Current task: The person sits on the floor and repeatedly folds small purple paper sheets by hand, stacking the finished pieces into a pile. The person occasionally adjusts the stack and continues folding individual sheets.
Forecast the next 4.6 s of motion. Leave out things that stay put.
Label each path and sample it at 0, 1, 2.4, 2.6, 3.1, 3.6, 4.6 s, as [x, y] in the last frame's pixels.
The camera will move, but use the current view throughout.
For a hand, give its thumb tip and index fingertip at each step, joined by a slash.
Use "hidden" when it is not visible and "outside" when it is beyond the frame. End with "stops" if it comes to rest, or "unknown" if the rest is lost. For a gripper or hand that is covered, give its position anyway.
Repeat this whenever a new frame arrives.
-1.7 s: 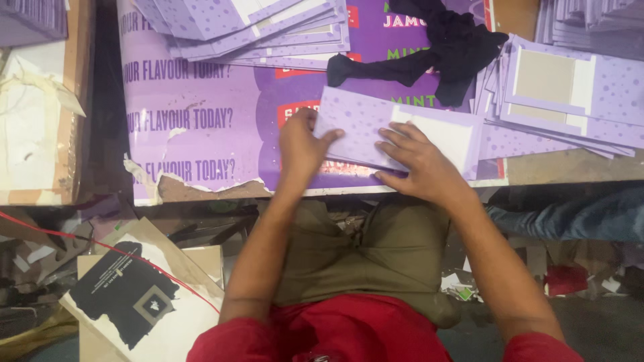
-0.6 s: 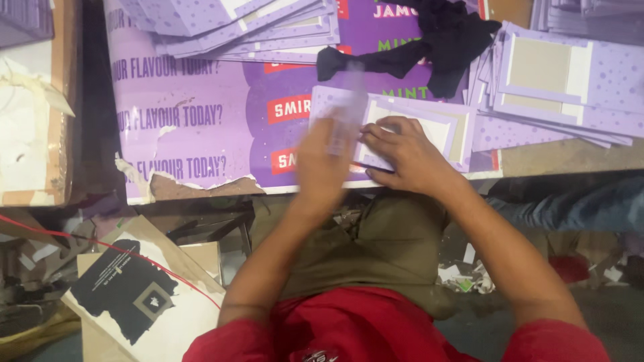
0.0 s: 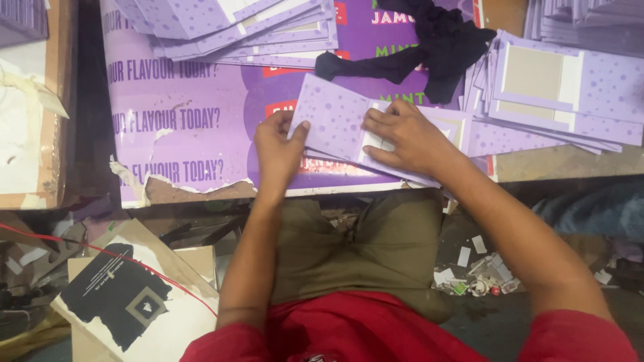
purple dotted paper sheet: [370, 129] [364, 125] [380, 135] [374, 132] [375, 133] outside [207, 13]
left hand: [307, 122]/[303, 114] [297, 116]/[299, 105] [329, 128]/[333, 115] [320, 124]/[311, 108] [322, 136]/[326, 102] [173, 5]/[181, 28] [334, 114]/[313, 89]
right hand: [368, 152]/[364, 123] [375, 139]/[365, 116] [377, 142]/[375, 112] [377, 142]/[376, 111] [376, 141]/[373, 112] [405, 139]/[414, 107] [375, 174]/[368, 136]

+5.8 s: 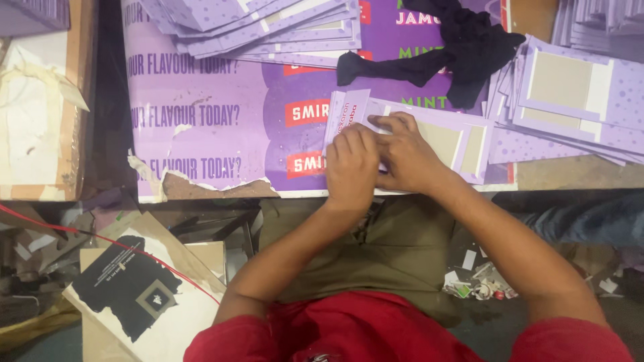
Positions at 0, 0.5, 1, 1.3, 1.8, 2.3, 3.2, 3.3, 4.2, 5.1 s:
purple dotted paper sheet: [397, 136] [382, 132] [387, 132] [375, 129] [386, 129] [392, 126] outside outside outside outside
purple dotted paper sheet: hidden hidden hidden hidden hidden hidden [398, 137] [398, 137] [388, 128] [395, 138]
left hand: [353, 145]/[351, 131] [325, 131]/[322, 127] [331, 133]/[330, 120] [311, 124]/[309, 118] [326, 131]/[324, 114] [335, 126]/[331, 112] [183, 7]/outside [173, 12]/outside [337, 121]/[319, 99] [356, 132]/[346, 110]
right hand: [366, 177]/[359, 146] [348, 138]/[343, 116] [350, 108]/[346, 93] [347, 108]/[343, 85] [340, 151]/[335, 137] [348, 109]/[345, 90] [380, 127]/[392, 94] [381, 130]/[393, 99] [382, 175]/[377, 140] [379, 181]/[371, 143]

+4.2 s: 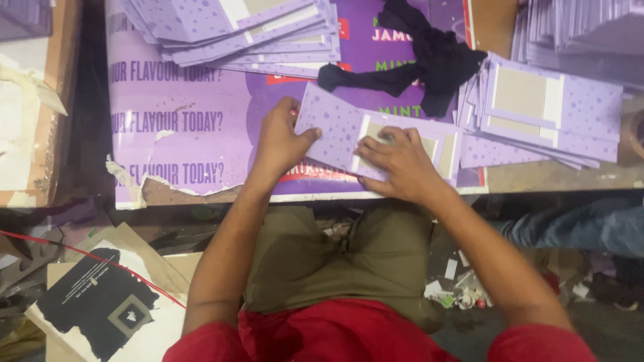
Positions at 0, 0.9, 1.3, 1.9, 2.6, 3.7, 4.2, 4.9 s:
purple dotted paper sheet: [368, 138] [375, 147] [370, 141] [382, 145] outside [234, 18] stops
left hand: [319, 131]/[302, 110] [338, 142]/[328, 121] [315, 139]/[299, 128] [328, 144]/[324, 126] [162, 24]/[133, 1] [335, 129]/[312, 95] [322, 130]/[317, 117] [333, 122]/[332, 115]
right hand: [363, 183]/[358, 149] [361, 188]/[352, 152] [341, 179]/[331, 144] [340, 176]/[332, 143] [376, 170]/[377, 145] [361, 185]/[361, 148] [363, 187]/[358, 149] [365, 188]/[362, 153]

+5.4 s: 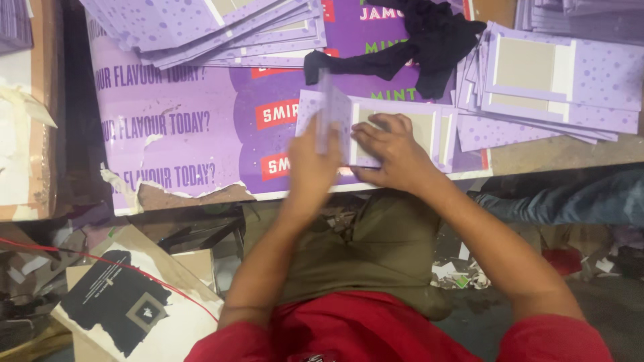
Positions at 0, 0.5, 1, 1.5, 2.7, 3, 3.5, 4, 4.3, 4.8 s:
purple dotted paper sheet: [370, 131] [381, 132] outside [148, 10] [148, 10] [148, 10] [148, 10] [148, 10] [148, 10] hidden
purple dotted paper sheet: hidden hidden [371, 130] [371, 130] [358, 126] [374, 131] [369, 128] [368, 131] [276, 41] [210, 12]
left hand: [336, 133]/[331, 119] [363, 152]/[352, 120] [167, 39]/[155, 28] [289, 80]/[254, 61] [306, 127]/[295, 106] [363, 132]/[351, 106] [331, 143]/[321, 120] [323, 142]/[315, 125] [221, 72]/[210, 64] [266, 90]/[237, 74]
right hand: [361, 172]/[358, 137] [361, 167]/[356, 142] [359, 162]/[359, 139] [362, 161]/[363, 140] [358, 172]/[351, 143] [358, 179]/[347, 144] [350, 179]/[338, 143] [349, 179]/[339, 141] [347, 175]/[344, 157] [365, 175]/[364, 149]

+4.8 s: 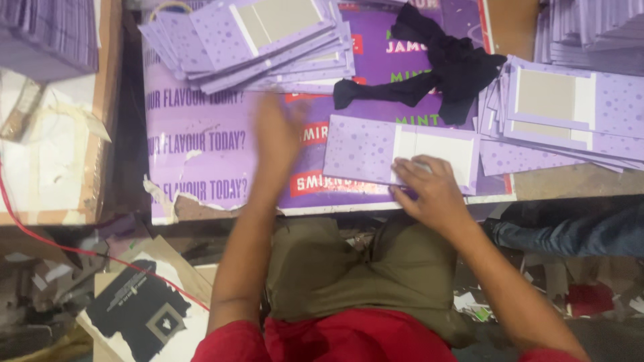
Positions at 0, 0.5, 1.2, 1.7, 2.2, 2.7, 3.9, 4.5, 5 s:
purple dotted paper sheet with white panel: [401, 155] [392, 149] [397, 148] [407, 153] [409, 148] [412, 150] [393, 158] [359, 153] [355, 144]
left hand: [305, 104]/[280, 88] [338, 147]/[323, 133] [374, 150]/[359, 142] [356, 180]/[395, 116] [361, 175]/[403, 126] [359, 178]/[413, 126] [366, 163]/[360, 158] [331, 132]/[320, 120] [331, 133]/[321, 118]
right hand: [393, 191]/[393, 166] [402, 189]/[396, 162] [401, 188]/[396, 159] [404, 191]/[400, 162] [405, 191]/[403, 160] [405, 191]/[401, 160] [391, 205]/[387, 171] [353, 199]/[355, 165] [350, 193]/[350, 150]

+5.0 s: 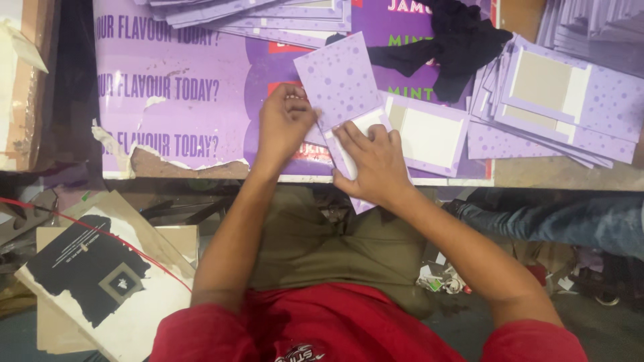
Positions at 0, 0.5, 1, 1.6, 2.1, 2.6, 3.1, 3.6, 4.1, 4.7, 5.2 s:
purple dotted paper sheet with white panel: [352, 119] [357, 120] [356, 119] [356, 118] [356, 119] [356, 118] [356, 117] [350, 118] [356, 118] [384, 131] [395, 130]
left hand: [318, 105]/[308, 87] [330, 124]/[318, 105] [333, 112]/[325, 102] [320, 86]/[314, 90] [324, 97]/[320, 90] [323, 99]/[319, 94] [318, 89]/[311, 86] [317, 88]/[311, 85] [316, 88]/[309, 87] [346, 160]/[348, 164] [337, 137]/[326, 133]
right hand: [335, 172]/[338, 126] [360, 143]/[359, 127] [352, 143]/[350, 123] [354, 142]/[351, 119] [356, 140]/[352, 118] [361, 133]/[361, 110] [371, 120]/[377, 100] [330, 149]/[323, 128] [351, 137]/[344, 119] [367, 145]/[376, 114] [352, 119]/[359, 108]

